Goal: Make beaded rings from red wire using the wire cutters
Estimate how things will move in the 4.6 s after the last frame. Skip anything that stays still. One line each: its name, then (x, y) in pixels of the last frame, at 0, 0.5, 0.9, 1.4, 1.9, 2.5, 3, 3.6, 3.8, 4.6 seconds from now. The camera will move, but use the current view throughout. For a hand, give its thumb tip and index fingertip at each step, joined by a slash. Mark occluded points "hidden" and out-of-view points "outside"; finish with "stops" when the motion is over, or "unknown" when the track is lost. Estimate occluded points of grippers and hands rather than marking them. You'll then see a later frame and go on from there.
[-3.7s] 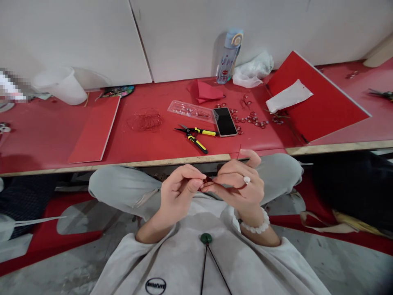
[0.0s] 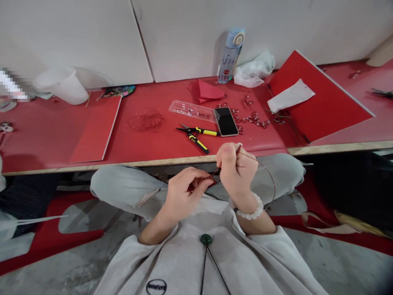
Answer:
red wire ring with bead: (212, 177) (206, 179) (204, 176) (202, 169) (202, 170) (201, 168) (204, 181) (206, 185) (206, 187) (196, 184)
left hand: (211, 178)/(210, 182) (209, 181)/(206, 183) (202, 177)/(203, 179) (198, 172)/(199, 172) (203, 173)/(202, 171) (196, 170)/(198, 174) (207, 181)/(202, 188) (210, 192)/(205, 197) (209, 192)/(205, 197) (191, 187)/(192, 197)
right hand: (228, 144)/(218, 171) (191, 148)/(206, 169) (206, 154)/(205, 173) (205, 177)/(200, 171) (203, 169)/(202, 173) (204, 171)/(202, 172) (209, 173)/(201, 174) (213, 180)/(202, 182) (213, 183)/(204, 190) (199, 183)/(190, 180)

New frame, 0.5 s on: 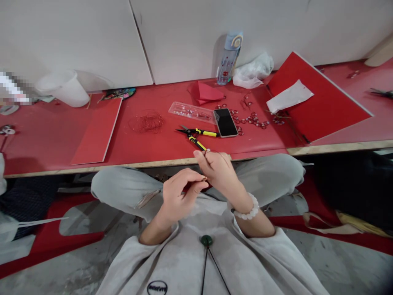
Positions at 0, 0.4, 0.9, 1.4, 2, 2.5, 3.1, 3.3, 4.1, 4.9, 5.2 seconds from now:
red wire ring with bead: (205, 179) (203, 177) (201, 170) (202, 171) (200, 169) (204, 182) (205, 185) (206, 187) (196, 185) (206, 184) (204, 181)
left hand: (209, 182)/(206, 184) (202, 178)/(203, 179) (197, 172)/(199, 173) (203, 174)/(201, 172) (196, 170)/(198, 175) (206, 181)/(201, 189) (210, 193)/(205, 198) (209, 192)/(205, 198) (191, 188)/(192, 198) (204, 183)/(201, 195) (206, 183)/(202, 192)
right hand: (190, 149)/(206, 169) (205, 155)/(204, 174) (205, 178)/(200, 172) (203, 170)/(201, 174) (204, 171)/(201, 172) (209, 174)/(200, 175) (212, 181)/(201, 183) (213, 183)/(204, 190) (198, 184)/(189, 180) (208, 186)/(209, 194) (209, 173)/(205, 174)

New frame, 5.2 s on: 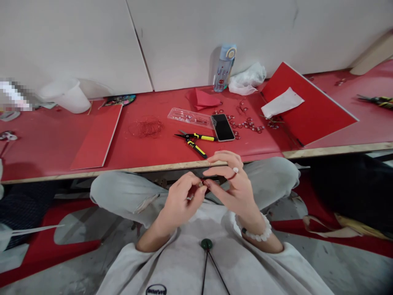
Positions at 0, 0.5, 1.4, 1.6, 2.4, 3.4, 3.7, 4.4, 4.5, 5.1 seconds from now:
red wire ring with bead: (202, 184) (205, 186) (204, 187) (202, 188) (205, 195) (201, 186) (198, 184) (201, 180) (201, 181) (201, 184)
left hand: (204, 185)/(201, 194) (207, 192)/(202, 192) (208, 201)/(199, 194) (205, 196)/(195, 190) (206, 206)/(204, 206) (198, 183)/(198, 188) (195, 181)/(196, 186) (201, 179)/(201, 180) (201, 182)/(200, 182) (196, 182)/(201, 182)
right hand: (207, 176)/(204, 177) (207, 176)/(211, 178) (206, 183)/(210, 191) (207, 183)/(203, 188) (212, 194)/(205, 206) (205, 188)/(207, 198) (208, 197)/(213, 207) (221, 188)/(219, 192) (222, 189)/(219, 192) (218, 198)/(214, 203)

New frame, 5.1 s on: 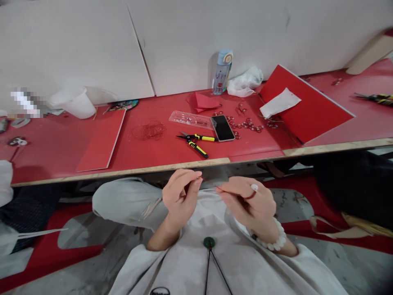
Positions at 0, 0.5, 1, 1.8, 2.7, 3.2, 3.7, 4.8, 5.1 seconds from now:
red wire ring with bead: (202, 178) (202, 179) (203, 183) (207, 192) (212, 190) (207, 186) (203, 181) (215, 192) (225, 194)
left hand: (197, 177)/(202, 175) (200, 182)/(203, 178) (196, 185)/(205, 186) (207, 195)/(203, 191) (210, 191)/(212, 202) (213, 191)/(205, 199) (203, 180)/(198, 197) (214, 188)/(216, 197) (227, 191)/(225, 204)
right hand: (219, 190)/(215, 195) (208, 177)/(205, 183) (209, 182)/(203, 188) (211, 191)/(203, 195) (219, 181)/(214, 190) (214, 170)/(206, 176) (211, 181)/(203, 185) (225, 171)/(225, 171) (231, 151)/(234, 154)

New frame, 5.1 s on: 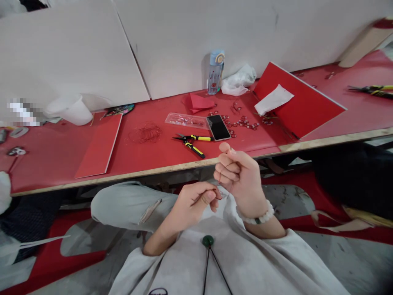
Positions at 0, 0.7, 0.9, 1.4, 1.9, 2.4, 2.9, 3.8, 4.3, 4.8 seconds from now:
red wire ring with bead: (218, 193) (213, 188) (204, 181) (198, 178) (195, 179) (201, 176) (204, 179) (202, 185) (204, 190) (201, 186)
left hand: (220, 191)/(220, 203) (212, 185)/(213, 196) (204, 182)/(208, 190) (195, 178)/(203, 184) (189, 172)/(197, 177) (198, 173)/(202, 177) (206, 182)/(204, 180) (200, 187)/(201, 185) (203, 189)/(206, 189) (197, 186)/(200, 183)
right hand: (222, 151)/(225, 154) (214, 155)/(217, 154) (205, 160)/(202, 156) (197, 186)/(190, 163) (207, 196)/(197, 206) (212, 173)/(209, 173) (204, 176)/(208, 181) (204, 185)/(204, 191) (202, 185)/(210, 192) (203, 185)/(207, 186)

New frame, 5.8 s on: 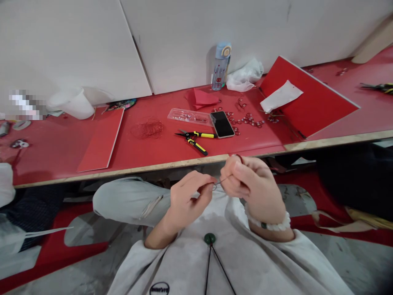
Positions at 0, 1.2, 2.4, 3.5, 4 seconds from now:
red wire ring with bead: (214, 184) (208, 189) (200, 192) (205, 191) (203, 188)
left hand: (209, 182)/(218, 187) (208, 190)/(205, 186) (202, 198)/(196, 186) (198, 193)/(199, 192) (200, 187)/(200, 187)
right hand: (227, 161)/(235, 183) (216, 182)/(209, 181) (214, 192)/(200, 192) (206, 190)/(204, 191) (207, 185)/(207, 194)

